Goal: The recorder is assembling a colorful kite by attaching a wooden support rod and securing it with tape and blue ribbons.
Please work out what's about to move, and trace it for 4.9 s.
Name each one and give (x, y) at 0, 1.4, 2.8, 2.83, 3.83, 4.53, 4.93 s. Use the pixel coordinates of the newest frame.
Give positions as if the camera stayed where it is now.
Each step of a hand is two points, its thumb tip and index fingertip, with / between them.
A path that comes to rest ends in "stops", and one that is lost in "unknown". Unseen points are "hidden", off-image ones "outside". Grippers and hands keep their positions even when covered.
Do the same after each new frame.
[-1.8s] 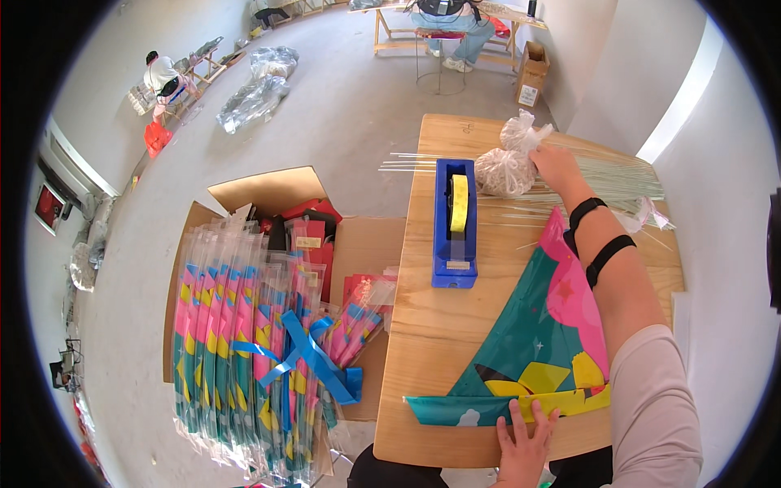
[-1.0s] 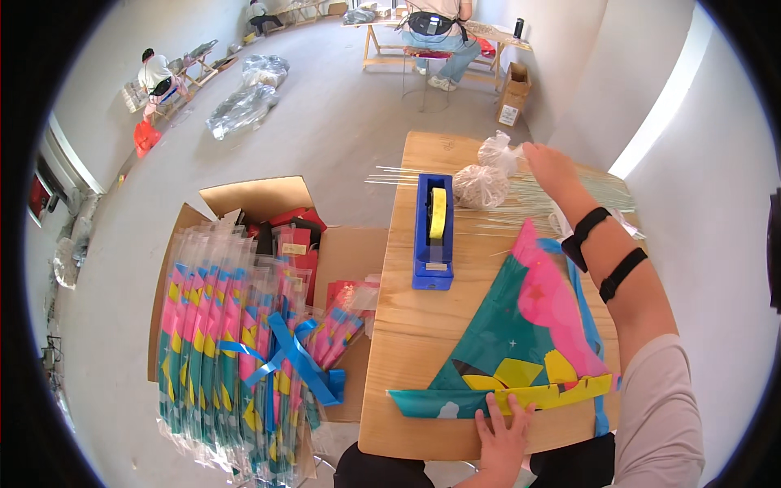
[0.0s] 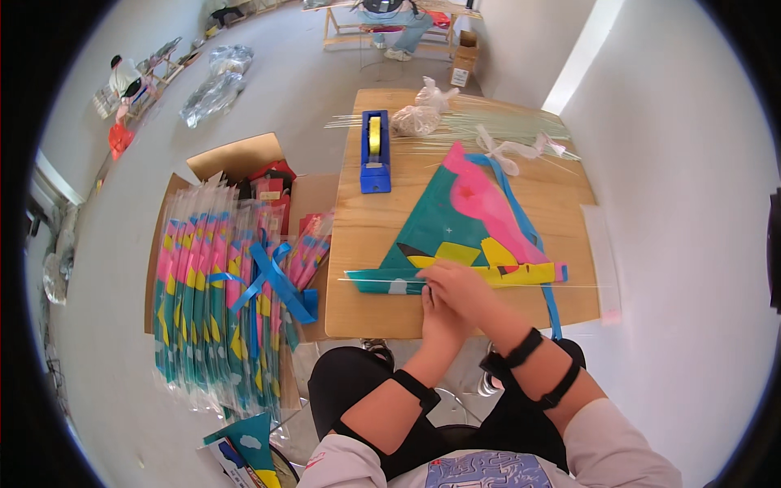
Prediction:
thin pale support rod: (470, 283) (467, 274) (459, 277) (459, 278) (457, 278) (461, 278) (448, 278)
left hand: (468, 312)/(459, 278) (456, 322)/(453, 283) (442, 313)/(445, 295) (442, 313)/(445, 294) (441, 308)/(445, 285) (453, 303)/(450, 278) (461, 304)/(460, 281)
right hand: (431, 288)/(421, 275) (491, 277)/(490, 275) (491, 281)/(490, 280) (491, 280)/(491, 280) (488, 285)/(487, 283) (489, 294)/(486, 283) (498, 296)/(494, 279)

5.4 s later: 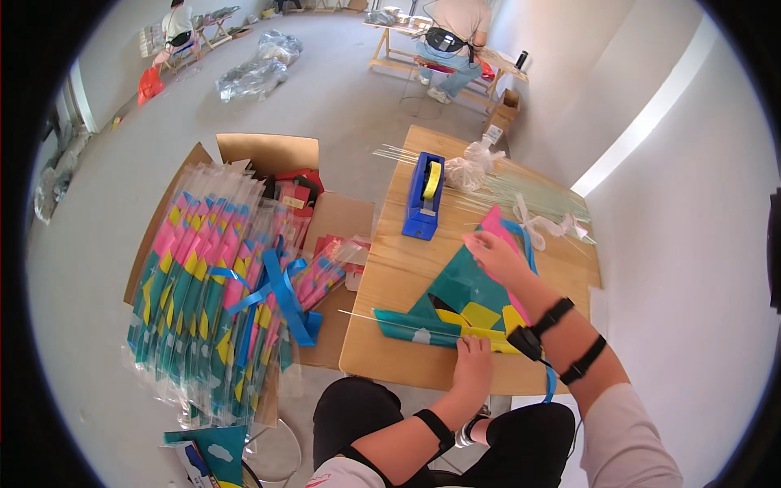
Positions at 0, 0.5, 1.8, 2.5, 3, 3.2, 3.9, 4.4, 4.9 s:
thin pale support rod: (451, 334) (448, 334) (466, 336) stops
right hand: (468, 242)/(467, 242) (438, 197)/(441, 203) (523, 334)/(521, 335) (493, 336)/(488, 344) (492, 338)/(489, 350) (493, 338)/(491, 351) (488, 333)/(489, 350) (489, 330)/(489, 350) (486, 339)/(491, 357)

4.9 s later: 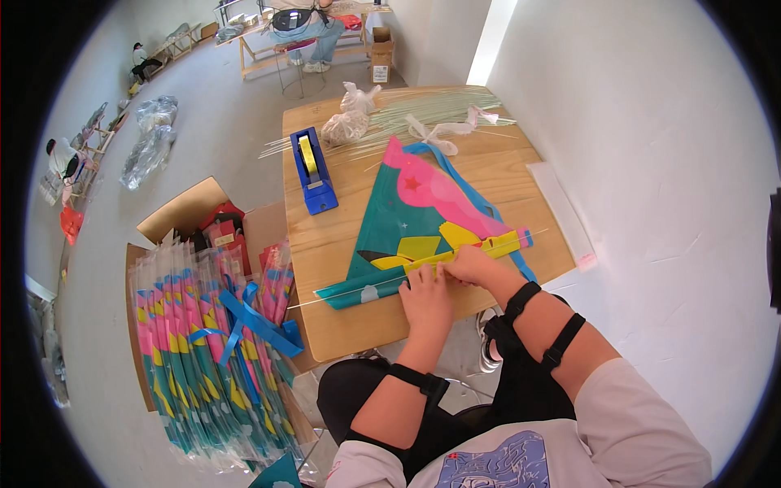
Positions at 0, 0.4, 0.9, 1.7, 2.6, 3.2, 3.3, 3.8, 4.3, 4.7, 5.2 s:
colorful triangular kite: (415, 227) (419, 227) (413, 229) (415, 229) (414, 227) (416, 228) (415, 228) (417, 227) (430, 224) (445, 218) (449, 217)
left hand: (438, 289)/(439, 263) (436, 289)/(434, 262) (437, 291)/(431, 264) (437, 291)/(435, 263) (437, 288)/(439, 260) (440, 285)/(440, 259) (439, 285)/(440, 259) (437, 285)/(438, 260) (425, 288)/(429, 261) (423, 293)/(423, 279) (439, 286)/(437, 279)
right hand: (442, 265)/(456, 279) (445, 268)/(455, 279) (451, 243)/(453, 249) (449, 258)/(450, 268) (447, 268)/(450, 277) (449, 270)/(454, 280) (448, 271)/(455, 283) (461, 286)/(459, 276) (462, 299)/(447, 270) (461, 281)/(459, 271) (455, 280)/(459, 277)

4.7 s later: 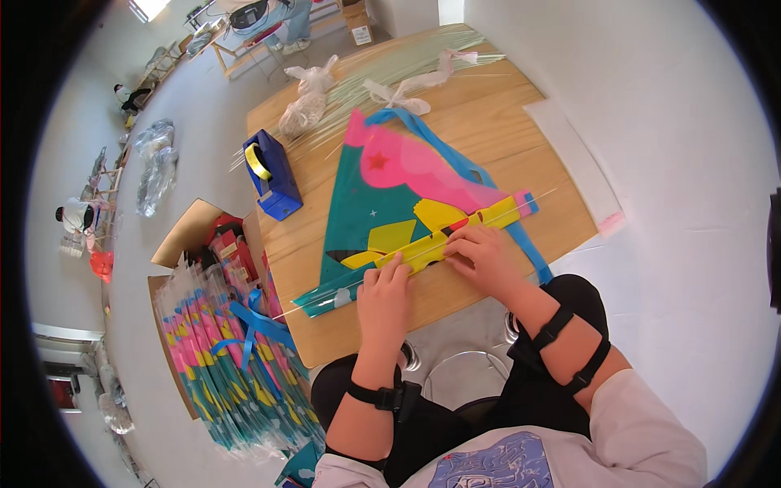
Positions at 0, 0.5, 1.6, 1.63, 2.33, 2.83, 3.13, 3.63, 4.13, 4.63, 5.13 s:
left hand: (410, 283)/(407, 268) (426, 274)/(421, 268) (421, 264)/(417, 261) (421, 263)/(418, 260) (419, 262)/(414, 258) (414, 273)/(414, 262) (416, 273)/(414, 261) (423, 302)/(420, 271) (360, 374)/(359, 356) (340, 367)/(337, 349) (331, 370)/(345, 353)
right hand: (453, 264)/(448, 253) (446, 264)/(449, 261) (439, 251)/(442, 247) (439, 251)/(442, 247) (439, 253)/(441, 249) (441, 258)/(442, 252) (445, 260)/(443, 257) (452, 241)/(449, 234) unknown

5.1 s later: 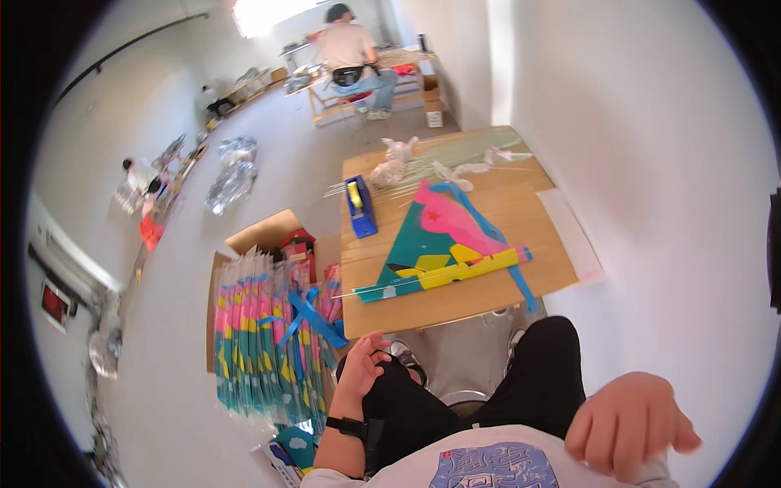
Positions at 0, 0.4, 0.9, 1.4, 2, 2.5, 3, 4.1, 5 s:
thin pale support rod: (442, 272) (442, 272) (436, 280) (429, 289) (437, 295) (438, 294) (438, 295) (436, 295) (430, 293)
left hand: (366, 339)/(378, 333) (351, 339)/(362, 332) (390, 279)/(389, 271) (438, 287)/(430, 280) (439, 289)/(433, 281) (439, 289)/(432, 281) (438, 289)/(433, 282) (434, 291)/(430, 283) (417, 301)/(403, 286)
right hand: (700, 441)/(646, 449) (577, 308)/(573, 320) (540, 335)/(537, 333) (466, 255)/(459, 252) (429, 229)/(409, 226) (426, 230)/(414, 224) (429, 230)/(415, 224) (450, 245)/(444, 242) (440, 232)/(433, 229)

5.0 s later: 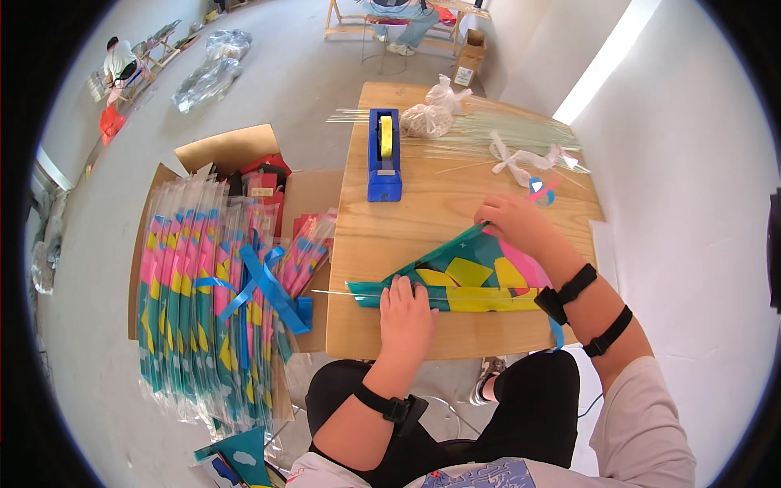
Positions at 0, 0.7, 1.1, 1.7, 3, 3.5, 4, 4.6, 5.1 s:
colorful triangular kite: (470, 268) (479, 271) (479, 277) (479, 275) (495, 267) stops
thin pale support rod: (445, 300) (455, 299) (461, 302) (462, 301) (473, 298) (469, 305) stops
blue ribbon kite tail: (541, 193) (541, 193) (541, 193) (541, 193) (541, 193) (553, 243) (559, 244) (608, 214) (603, 209)
left hand: (433, 311)/(419, 286) (461, 327)/(463, 297) (458, 333)/(462, 299) (448, 328)/(455, 299) (480, 297)/(487, 276) (492, 304)/(500, 284) stops
right hand: (490, 230)/(484, 224) (502, 280)/(499, 276) (497, 292)/(497, 286) (495, 300)/(494, 289) (495, 294)/(499, 282) (547, 266)/(558, 268) (549, 253)/(550, 244) (638, 195)/(638, 177) (644, 182)/(644, 146)

